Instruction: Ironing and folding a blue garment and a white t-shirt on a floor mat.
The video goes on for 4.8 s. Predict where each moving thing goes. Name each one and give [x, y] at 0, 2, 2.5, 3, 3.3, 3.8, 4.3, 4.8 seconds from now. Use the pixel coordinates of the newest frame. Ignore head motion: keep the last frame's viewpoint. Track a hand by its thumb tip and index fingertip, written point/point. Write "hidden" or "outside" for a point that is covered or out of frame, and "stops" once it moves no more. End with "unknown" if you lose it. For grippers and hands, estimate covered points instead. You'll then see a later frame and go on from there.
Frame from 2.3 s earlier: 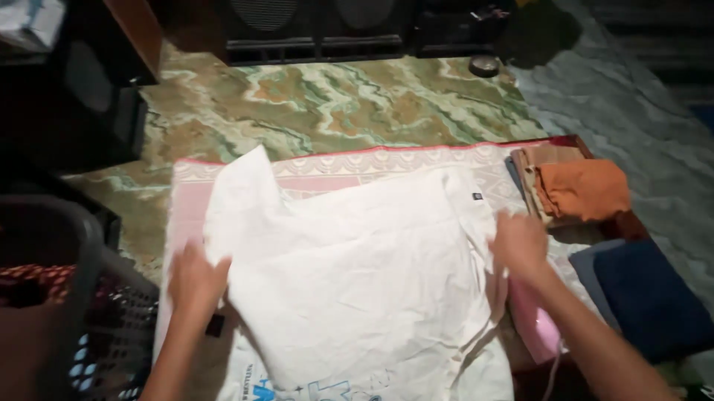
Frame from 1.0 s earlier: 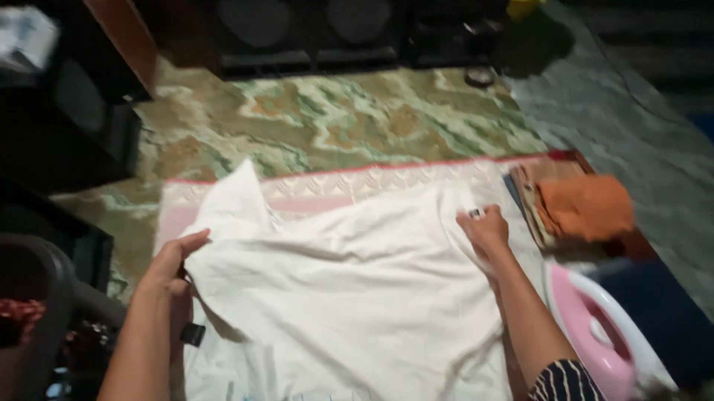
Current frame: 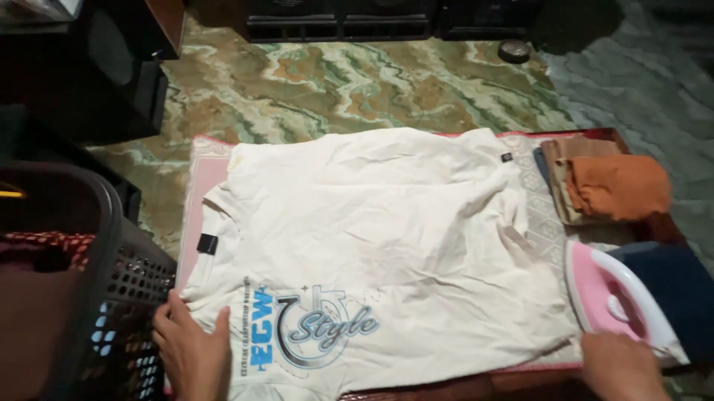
white printed t-shirt: [374, 256] [373, 262] [383, 263] [370, 259] [361, 256] stops
pink and white iron: [616, 301] [616, 301] [613, 299] [429, 302] [527, 273] [511, 314] [476, 320] [469, 303]
left hand: [225, 309]/[172, 292] [209, 377]/[188, 382] [206, 283]/[188, 279] [200, 283]/[191, 282] [197, 284]/[188, 283] stops
right hand: [590, 351]/[583, 346] [597, 349]/[593, 349] [591, 285]/[591, 288] [422, 289]/[441, 282] [524, 256]/[554, 258] [510, 302]/[537, 304] [472, 307]/[492, 306] [520, 252]/[550, 245]

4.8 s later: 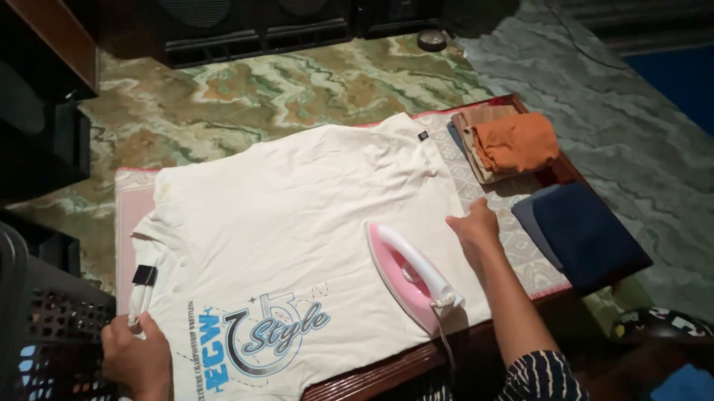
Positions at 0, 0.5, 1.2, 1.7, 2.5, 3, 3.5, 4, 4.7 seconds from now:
pink and white iron: [411, 276] [411, 276] [411, 276] [397, 307] [470, 263] [453, 302] [306, 327] [421, 305] [333, 335]
left hand: [143, 317]/[131, 320] [142, 319]/[130, 322] [141, 319]/[129, 321] [253, 296]/[250, 274] [280, 284]/[270, 254] [220, 308]/[206, 277] [215, 309]/[202, 281] [187, 324]/[173, 295] [138, 342]/[138, 318]
right hand: [449, 220]/[474, 209] [454, 210]/[467, 198] [487, 224]/[495, 198] [375, 285]/[392, 275] [453, 232]/[481, 233] [427, 300]/[441, 282] [284, 346]/[267, 315] [411, 318]/[406, 293] [309, 354]/[319, 328]

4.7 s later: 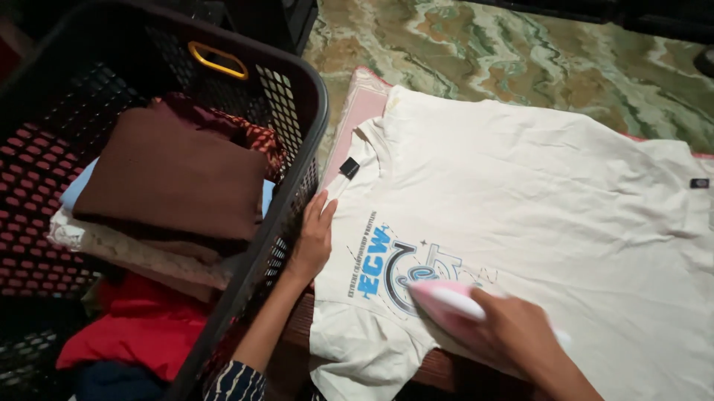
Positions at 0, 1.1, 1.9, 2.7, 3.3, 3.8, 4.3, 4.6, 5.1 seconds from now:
pink and white iron: [474, 320] [389, 278] [412, 281] [464, 254] [627, 280] [691, 299] [700, 305] stops
pink patterned mat: [359, 111] [359, 111] [359, 111] [359, 111] [359, 111] [359, 111] [359, 111] outside outside
left hand: [326, 220]/[336, 202] [297, 269]/[304, 268] [335, 266]/[324, 239] [338, 277]/[322, 243] [334, 267]/[319, 241] [409, 343]/[419, 325] [297, 283]/[308, 278] [286, 290]/[296, 281] [315, 291]/[321, 288]
right hand: [461, 325]/[477, 308] [366, 272]/[381, 264] [391, 279]/[409, 267] [457, 246]/[466, 240] [638, 259]/[640, 256] [703, 296]/outside outside outside outside

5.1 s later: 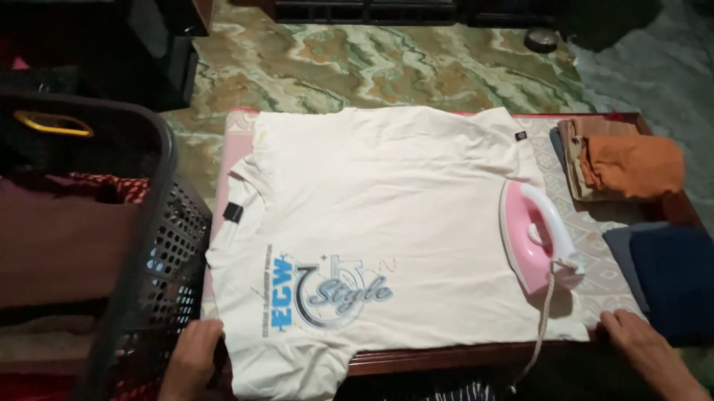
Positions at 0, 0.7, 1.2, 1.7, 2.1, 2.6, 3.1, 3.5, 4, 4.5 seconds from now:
white printed t-shirt: [385, 234] [385, 234] [385, 234] [385, 234] [385, 234] [385, 234] [385, 234] [378, 224] [385, 197] [372, 213]
pink and white iron: [538, 236] [520, 252] [515, 219] [532, 251] [503, 277] [498, 218] [495, 248] [503, 235] [503, 222] [516, 201]
pink patterned mat: [580, 228] [579, 247] stops
left hand: [215, 337]/[224, 332] [389, 255]/[387, 224] [398, 246]/[399, 214] [400, 246]/[398, 212] [399, 248]/[397, 215] [398, 247]/[396, 215] [399, 246]/[397, 214] [446, 154]/[441, 146] [491, 111]/[494, 109] [434, 194]/[431, 165]
right hand: [604, 341]/[611, 334] [518, 234]/[545, 233] [511, 206]/[539, 204] [523, 237]/[555, 233] [495, 266]/[519, 259] [488, 210]/[513, 204] [488, 235]/[515, 229] [496, 221]/[522, 215] [496, 221]/[519, 219] [510, 190]/[534, 184]

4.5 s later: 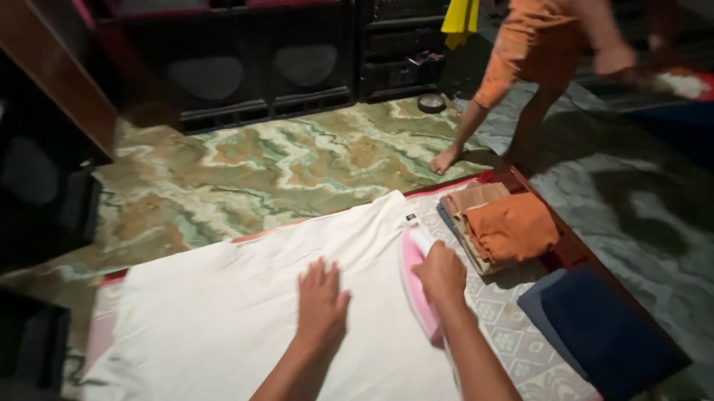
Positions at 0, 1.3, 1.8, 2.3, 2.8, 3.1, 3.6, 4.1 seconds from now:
pink and white iron: [423, 281] [421, 344] [404, 332] [396, 276] [405, 314] [401, 282] [327, 314] [419, 261]
left hand: [345, 294]/[335, 264] [185, 342]/[165, 319] unknown
right hand: [414, 272]/[435, 260] [412, 340]/[436, 325] [401, 327]/[415, 309] [384, 273]/[396, 261] [396, 303]/[418, 286] [391, 273]/[410, 264] [321, 304]/[334, 289] [410, 251]/[432, 239]

